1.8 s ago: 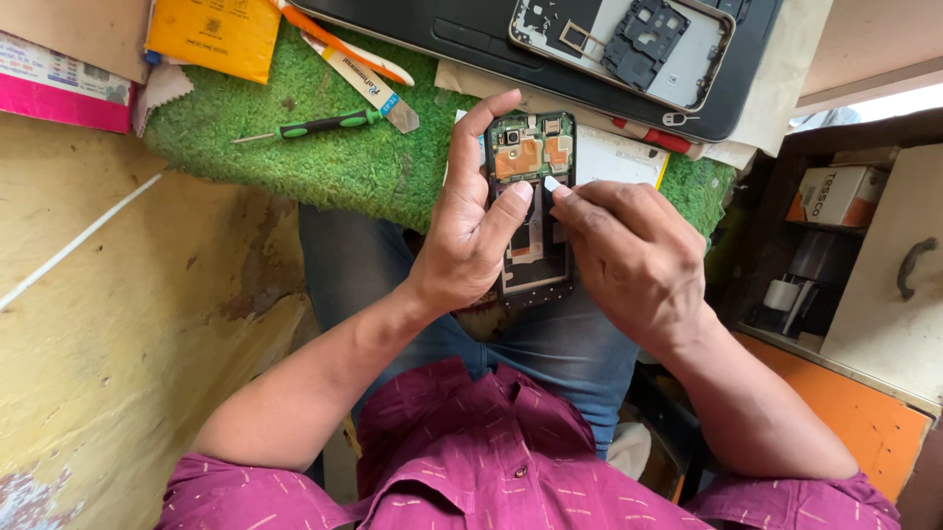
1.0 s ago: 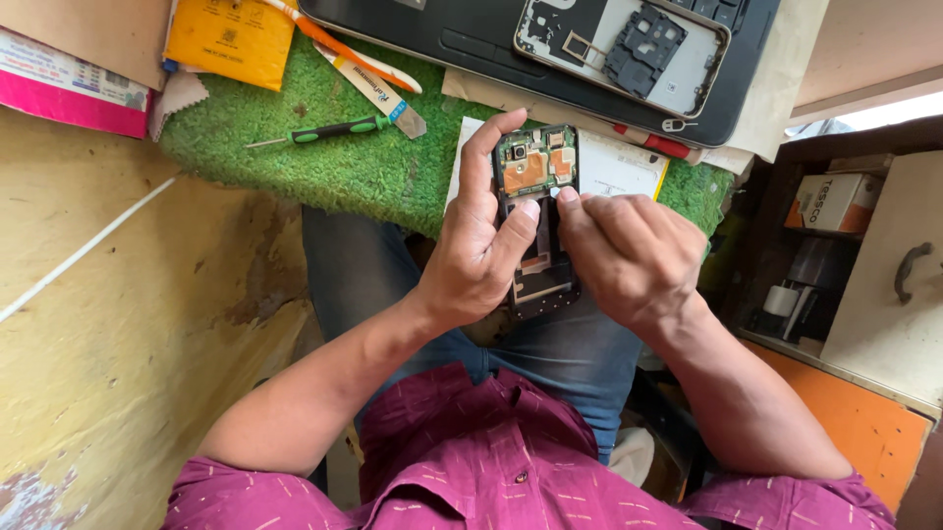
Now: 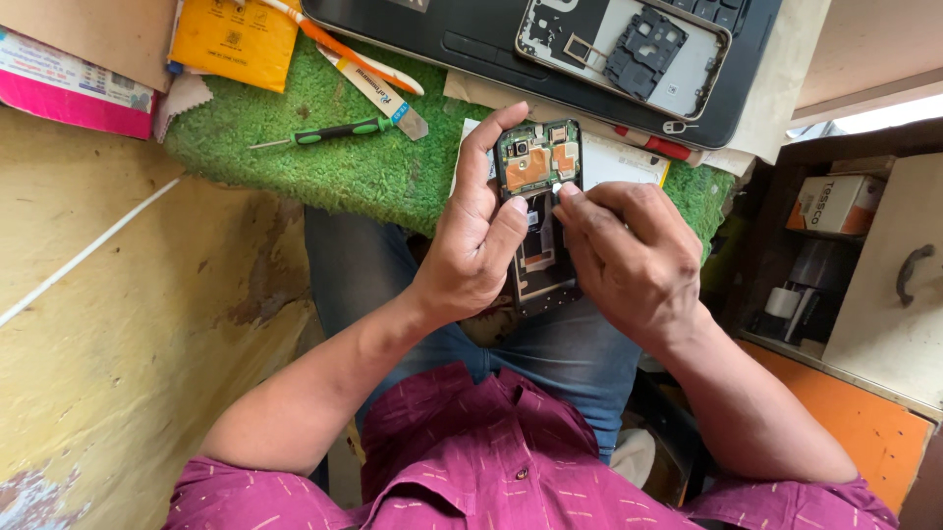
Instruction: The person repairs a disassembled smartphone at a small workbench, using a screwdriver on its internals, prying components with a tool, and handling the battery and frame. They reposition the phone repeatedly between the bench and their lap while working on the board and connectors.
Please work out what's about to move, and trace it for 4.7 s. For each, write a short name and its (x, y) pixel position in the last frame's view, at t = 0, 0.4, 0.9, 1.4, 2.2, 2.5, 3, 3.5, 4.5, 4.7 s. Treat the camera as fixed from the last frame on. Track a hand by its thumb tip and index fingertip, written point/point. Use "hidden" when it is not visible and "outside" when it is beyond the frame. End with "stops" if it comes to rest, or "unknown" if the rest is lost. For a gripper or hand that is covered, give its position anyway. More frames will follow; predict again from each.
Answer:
opened smartphone with exposed circuit board: (542, 215) (546, 208) (548, 205) (553, 204) (550, 232) (555, 237) (556, 246) (552, 248) stops
small fingerprint sensor with gray flex cable: (560, 190) (570, 199) (566, 198) (568, 197) (612, 175) (630, 165) hidden hidden (622, 178) (626, 171)
left hand: (524, 204)/(513, 116) (528, 211)/(518, 119) (527, 213)/(515, 129) (531, 210)/(518, 132) (538, 206)/(528, 120) (545, 209)/(563, 144) (537, 197)/(569, 128) (532, 194)/(565, 133) (538, 206)/(565, 135) (532, 202)/(563, 134)
right hand: (562, 209)/(563, 190) (574, 220)/(585, 193) (575, 212)/(580, 202) (572, 209)/(583, 204) (642, 165)/(647, 159) (646, 171)/(655, 159) (642, 173)/(655, 162) (627, 188)/(628, 178) (647, 179)/(645, 179) (646, 176)/(653, 166)

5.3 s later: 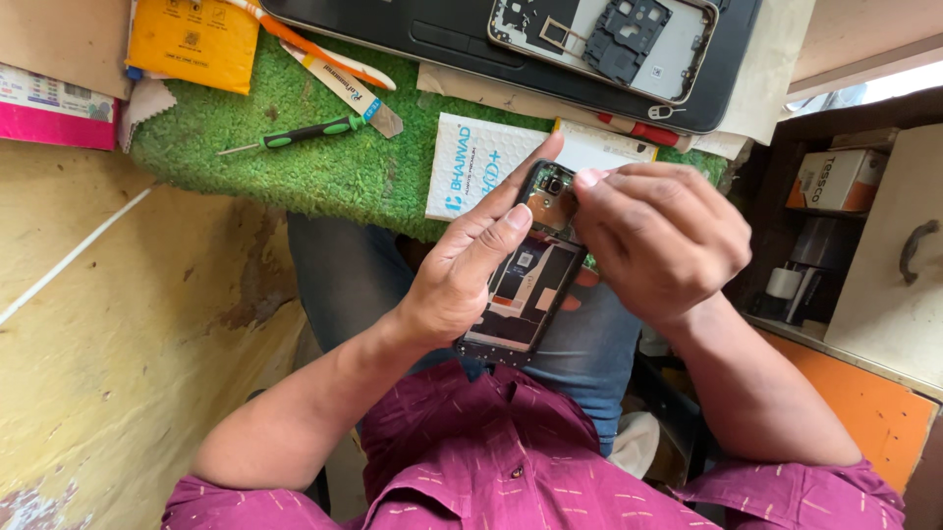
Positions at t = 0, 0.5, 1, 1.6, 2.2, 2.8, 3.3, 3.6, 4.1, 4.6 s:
opened smartphone with exposed circuit board: (529, 261) (530, 265) (524, 246) (510, 227) (477, 208) (382, 163) (436, 150) (441, 163) (395, 142) (355, 110)
white phone battery with yellow edges: (601, 149) (601, 149) (601, 149) (601, 149) (601, 149) (601, 149) (585, 173) (590, 171) (593, 174) (586, 165)
small fingerprint sensor with gray flex cable: hidden hidden (618, 124) (584, 152) (570, 155) (570, 155) (567, 171) hidden hidden hidden
left hand: (518, 212)/(548, 141) (526, 219)/(554, 153) (503, 193)/(540, 130) (477, 185)/(512, 107) (427, 165)/(454, 84) (283, 170)/(289, 72) (418, 188)/(360, 35) (440, 247)/(396, 66) (383, 224)/(327, 48) (342, 201)/(263, 22)
right hand: (584, 189)/(588, 176) (597, 185)/(599, 178) (627, 133)/(639, 128) (598, 144)/(601, 132) (561, 221)/(575, 207) (564, 205)/(606, 130) (580, 189)/(584, 163) (596, 182)/(610, 176) (627, 174)/(607, 148) (604, 190)/(602, 158)

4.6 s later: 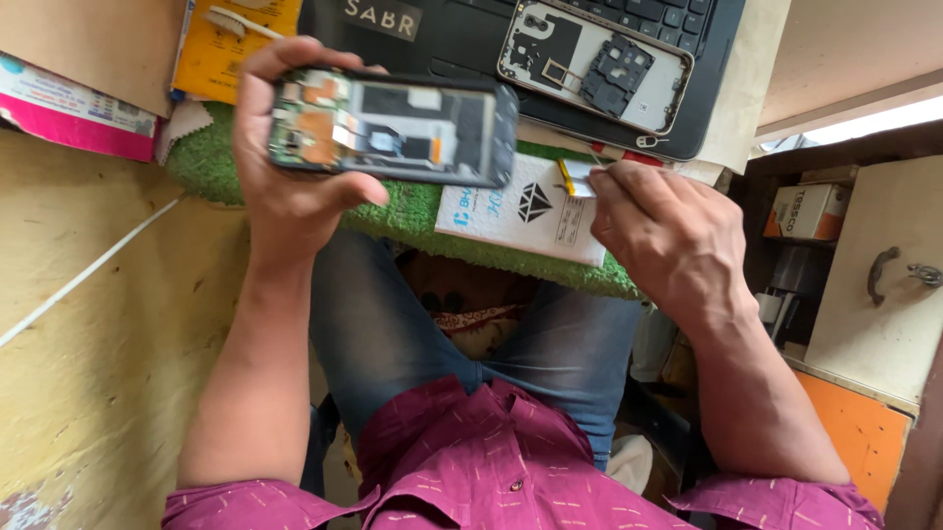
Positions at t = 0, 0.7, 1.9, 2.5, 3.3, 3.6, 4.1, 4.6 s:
opened smartphone with exposed circuit board: (392, 127) (493, 204) (514, 210) (523, 209) (517, 205) (527, 209) (522, 200) (522, 200)
white phone battery with yellow edges: (586, 178) (396, 45) (432, 63) stops
red precision screwdriver with white cap: (637, 158) (637, 158) (637, 158) (631, 165) (668, 202) (708, 226) (659, 246) (629, 251)
left hand: (379, 202)/(317, 52) (500, 257)/(459, 144) (497, 264)/(482, 154) (504, 261)/(494, 151) (499, 257)/(489, 153) (542, 262)/(544, 210) (548, 263)/(566, 237) (548, 263)/(566, 237)
right hand: (600, 204)/(598, 176) (423, 61)/(429, 53) (624, 108)/(606, 116) (648, 183)/(666, 175) (685, 210)/(704, 202) (723, 222)/(777, 183) (656, 233)/(671, 204) (629, 254)/(631, 242)

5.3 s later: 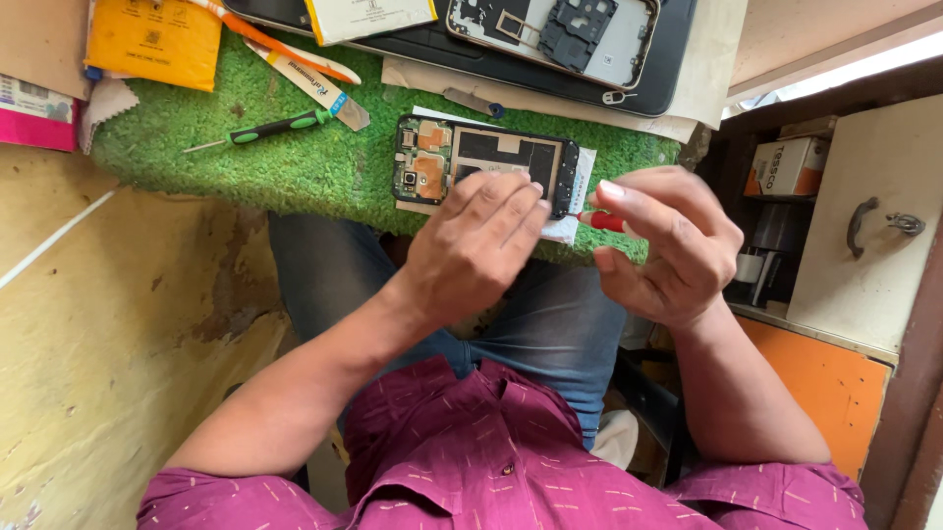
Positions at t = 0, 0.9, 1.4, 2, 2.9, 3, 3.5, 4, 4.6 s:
red precision screwdriver with white cap: (603, 219) (605, 212) (608, 212) (617, 204) (678, 181) (679, 180) (646, 184) (641, 176) (615, 172)
left hand: (528, 239)/(538, 200) (528, 224)/(526, 185) (542, 227)/(539, 209) (564, 217)/(554, 213) unknown
right hand: (591, 234)/(606, 184) (614, 212)/(618, 172) (623, 214)/(621, 166) (616, 200)/(635, 155) (708, 169)/(731, 132) (706, 170)/(728, 133) (659, 172)/(687, 133) (638, 170)/(668, 128) (594, 173)/(623, 126)

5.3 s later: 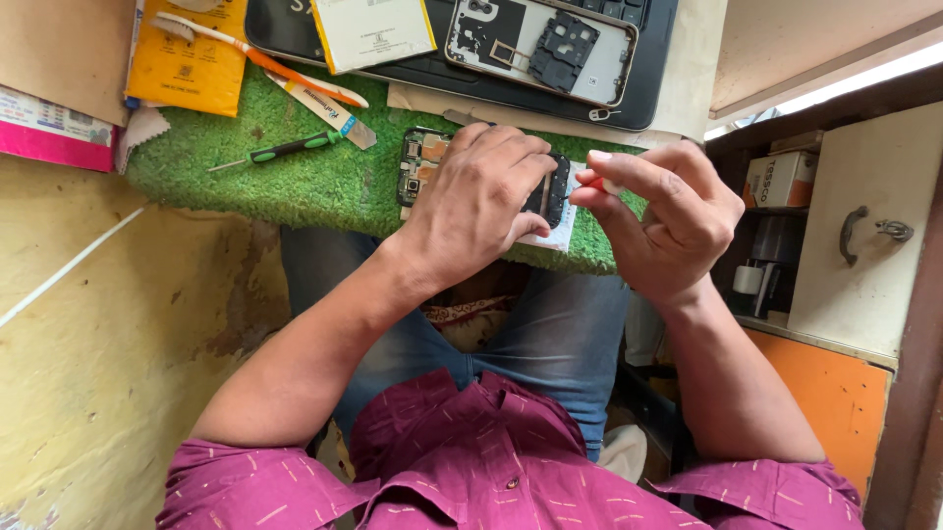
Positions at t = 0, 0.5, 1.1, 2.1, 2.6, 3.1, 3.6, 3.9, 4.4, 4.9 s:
red precision screwdriver with white cap: (592, 183) (598, 174) (599, 172) (599, 179) (602, 181) (664, 159) (675, 169) (676, 158) (619, 145) (615, 150)
left hand: (545, 233)/(550, 161) (547, 235)/(552, 162) (549, 235)/(556, 163) (564, 201)/(571, 181) (559, 200)/(563, 182) (563, 200)/(561, 181) (464, 31)/(463, 27) (468, 27)/(470, 26) (555, 239)/(553, 157) (553, 237)/(553, 156)
right hand: (573, 182)/(594, 146) (570, 177)/(599, 132) (603, 171)/(604, 130) (601, 188)/(610, 150) (599, 186)/(614, 136) (678, 164)/(701, 126) (677, 172)/(706, 136) (682, 159)/(713, 115) (609, 145)/(632, 98) (602, 149)/(626, 104)

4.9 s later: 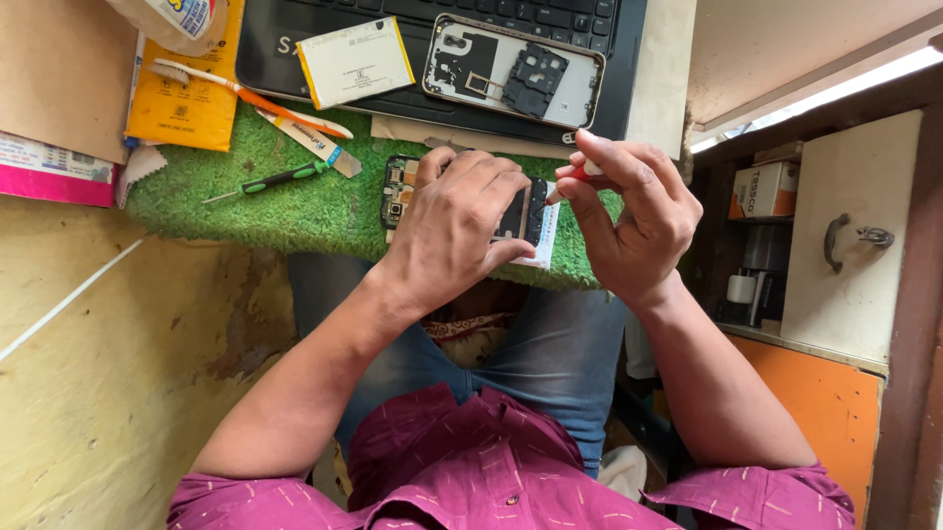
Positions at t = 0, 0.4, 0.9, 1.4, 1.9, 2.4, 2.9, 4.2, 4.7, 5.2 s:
opened smartphone with exposed circuit board: (463, 202) (459, 203) (459, 201) (440, 199) (439, 200) (436, 201) (434, 201) (472, 212) stops
red precision screwdriver with white cap: (576, 175) (542, 209) (545, 208) (543, 210) (544, 208) (539, 216) (545, 209) (626, 175) (621, 176) (629, 132)
left hand: (529, 257)/(524, 181) (527, 256)/(521, 185) (526, 254)/(526, 195) (529, 217)/(534, 197) (529, 222)/(533, 199) (531, 220)/(535, 196) (525, 221)/(528, 200) (511, 170)/(501, 162) (454, 75)/(450, 57) (364, 107)/(329, 40)
right hand: (565, 175)/(582, 133) (541, 213)/(537, 179) (546, 213)/(538, 179) (541, 211)/(535, 178) (547, 214)/(540, 173) (533, 222)/(531, 183) (526, 213)/(534, 170) (634, 175)/(642, 142) (633, 169)/(635, 138) (568, 152)/(578, 124)

